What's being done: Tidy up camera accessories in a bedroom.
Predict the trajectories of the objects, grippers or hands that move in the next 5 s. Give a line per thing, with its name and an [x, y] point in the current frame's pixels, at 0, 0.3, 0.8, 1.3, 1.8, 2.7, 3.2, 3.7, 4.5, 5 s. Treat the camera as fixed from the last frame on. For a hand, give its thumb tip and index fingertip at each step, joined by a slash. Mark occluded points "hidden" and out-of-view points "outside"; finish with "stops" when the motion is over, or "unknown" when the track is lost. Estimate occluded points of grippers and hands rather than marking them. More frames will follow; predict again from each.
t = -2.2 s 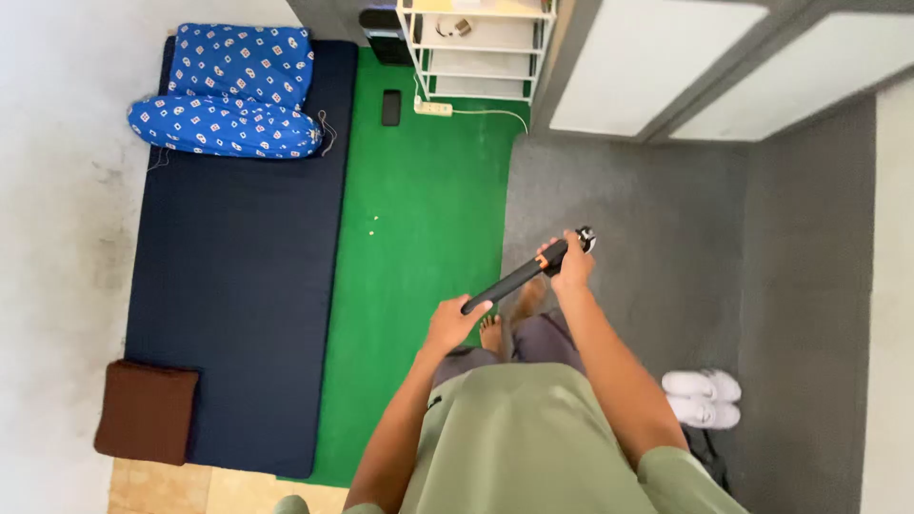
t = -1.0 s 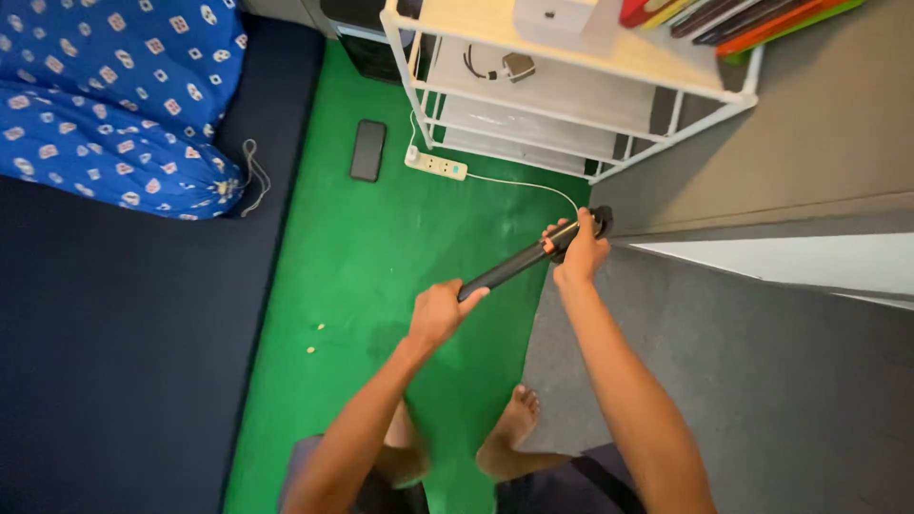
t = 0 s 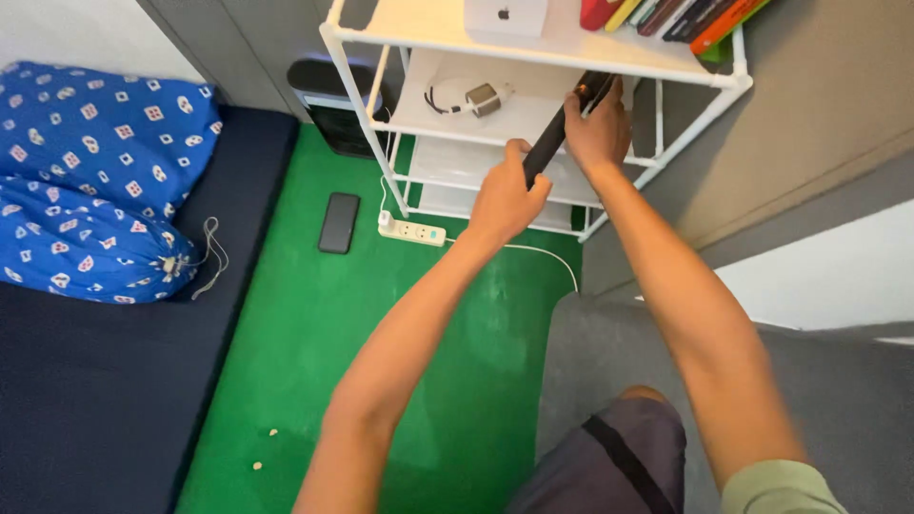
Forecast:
black folded selfie stick tripod: [563, 126] [564, 116] [553, 113] [520, 126] [574, 83] [569, 67] stops
left hand: [540, 177]/[525, 151] [561, 160]/[542, 138] [520, 145]/[515, 119] [436, 133]/[434, 122] [450, 137]/[450, 109] [473, 136]/[442, 86] [609, 388]/[611, 323] outside outside outside
right hand: [569, 97]/[623, 72] [570, 87]/[606, 66] [575, 97]/[586, 77] [511, 150]/[518, 117] [503, 67]/[514, 57] [589, 258]/[598, 233] outside outside outside outside

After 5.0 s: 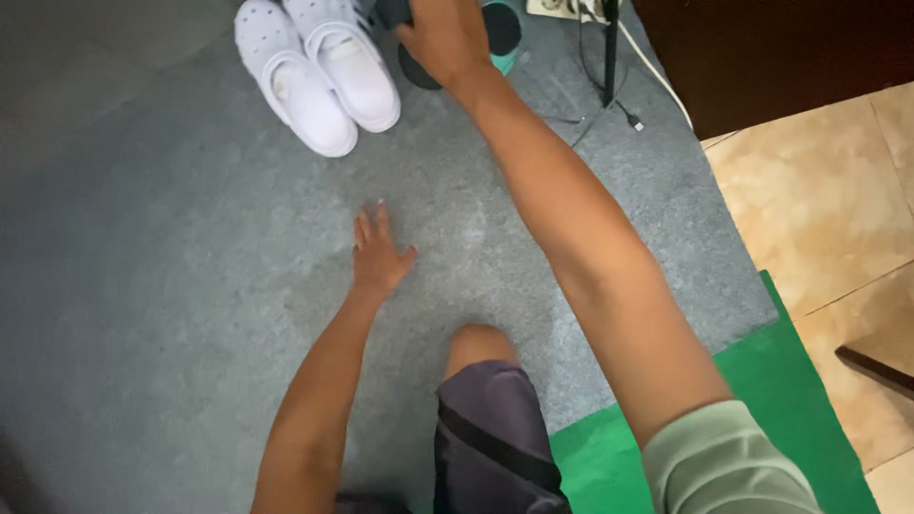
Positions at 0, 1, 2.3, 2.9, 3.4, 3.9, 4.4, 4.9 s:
black phone stand with round base: [411, 43] [252, 321] outside outside outside outside outside outside
left hand: [414, 251]/[377, 201] [218, 403]/[210, 399] outside outside outside outside outside outside
right hand: [398, 26]/outside [81, 449]/[63, 429] outside outside outside outside outside outside

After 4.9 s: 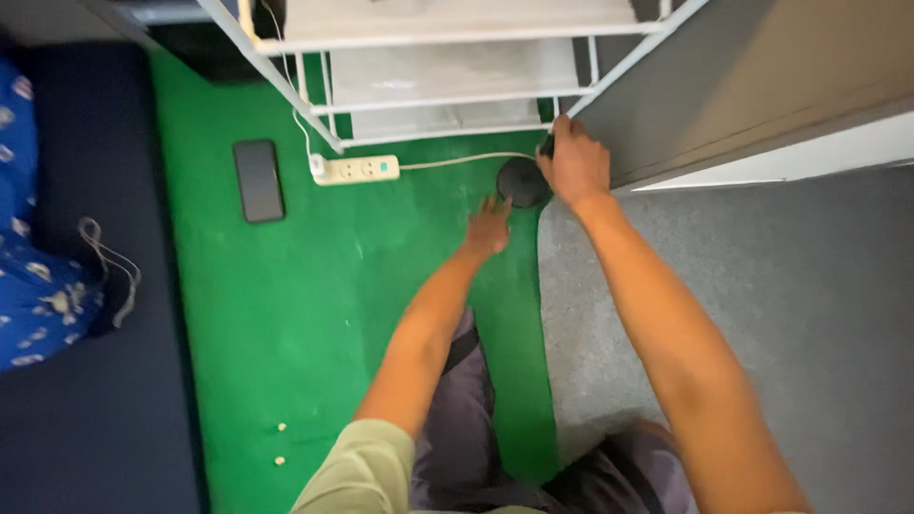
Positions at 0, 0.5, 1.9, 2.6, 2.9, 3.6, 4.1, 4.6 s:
black phone stand with round base: [531, 173] [494, 123] hidden hidden hidden hidden hidden hidden
left hand: [508, 230]/[507, 195] [497, 289]/[494, 255] [715, 490]/[701, 462] outside outside outside outside outside
right hand: [540, 154]/[559, 128] [691, 369]/[737, 357] outside outside outside outside outside outside

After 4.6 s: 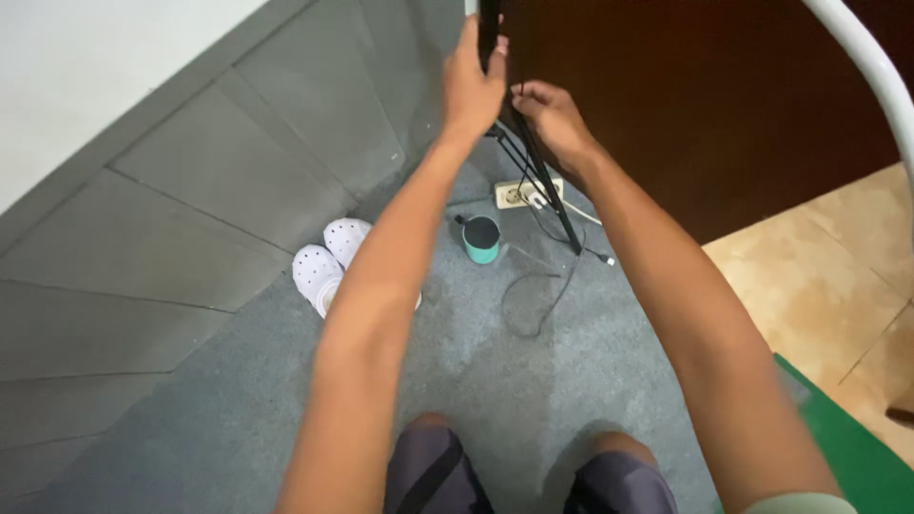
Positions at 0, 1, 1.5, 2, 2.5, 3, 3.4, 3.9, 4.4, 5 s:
left hand: [506, 45]/[493, 17] [475, 54]/[467, 38] [524, 225]/[522, 193] [388, 397]/[391, 375] [456, 362]/[454, 337] [501, 228]/[493, 209] [516, 282]/[501, 265] [448, 152]/[445, 140] outside unknown
right hand: [517, 100]/[507, 90] [647, 105]/[634, 137] [673, 130]/[652, 136] [660, 159]/[644, 178] [706, 112]/[689, 139] outside unknown

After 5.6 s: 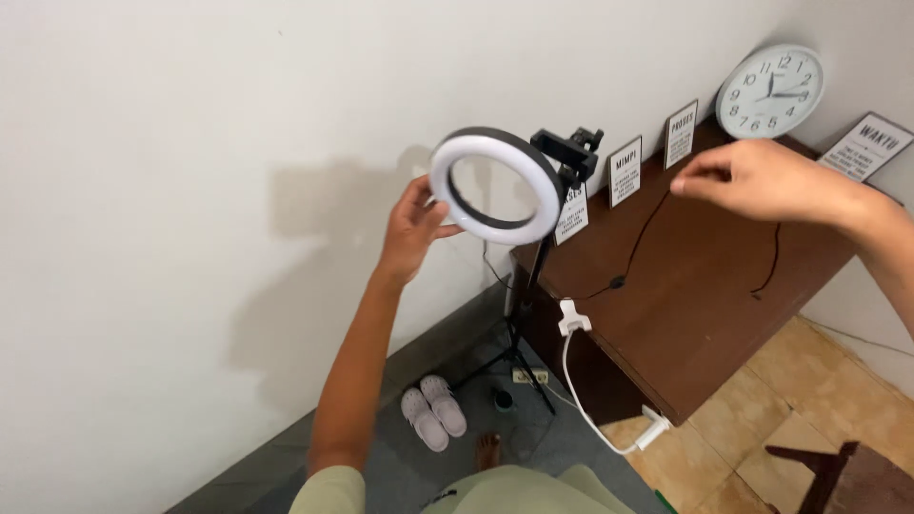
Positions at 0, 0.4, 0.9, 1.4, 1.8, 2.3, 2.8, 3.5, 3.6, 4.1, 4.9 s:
white ring light with black cable: [496, 186] [377, 174] [180, 155] [43, 478] outside outside outside outside outside outside outside
left hand: [445, 202]/[445, 176] [313, 217]/[317, 193] [153, 244]/[123, 213] outside outside outside outside outside outside outside outside

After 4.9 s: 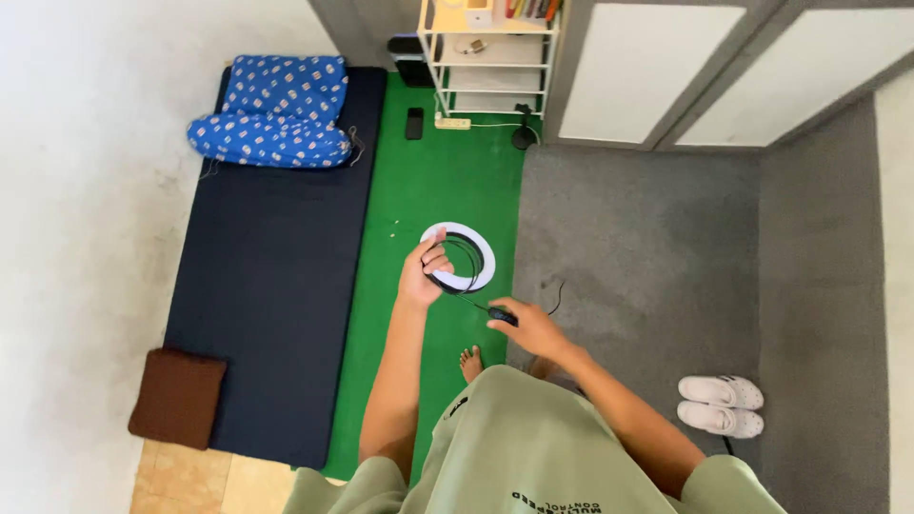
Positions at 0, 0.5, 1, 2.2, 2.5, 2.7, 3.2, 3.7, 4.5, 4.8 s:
white ring light with black cable: [458, 258] [320, 268] [339, 280] [358, 185] [357, 159] [335, 133] [351, 110] [300, 74] [296, 82] [284, 75]
left hand: [427, 237]/[439, 231] [312, 256]/[316, 247] [310, 252]/[328, 254] [339, 160]/[358, 166] [327, 135]/[336, 142] [287, 119]/[312, 112] [315, 95]/[336, 87] [273, 66]/[290, 64] [291, 63]/[294, 74] [293, 64]/[296, 72]
right hand: [492, 321]/[492, 303] [496, 250]/[490, 262] [314, 326]/[322, 324] [353, 177]/[346, 170] [371, 182]/[365, 171] [410, 177]/[411, 179] [382, 132]/[371, 135] [349, 72]/[354, 68] [294, 61]/[294, 54] [295, 55]/[298, 47]

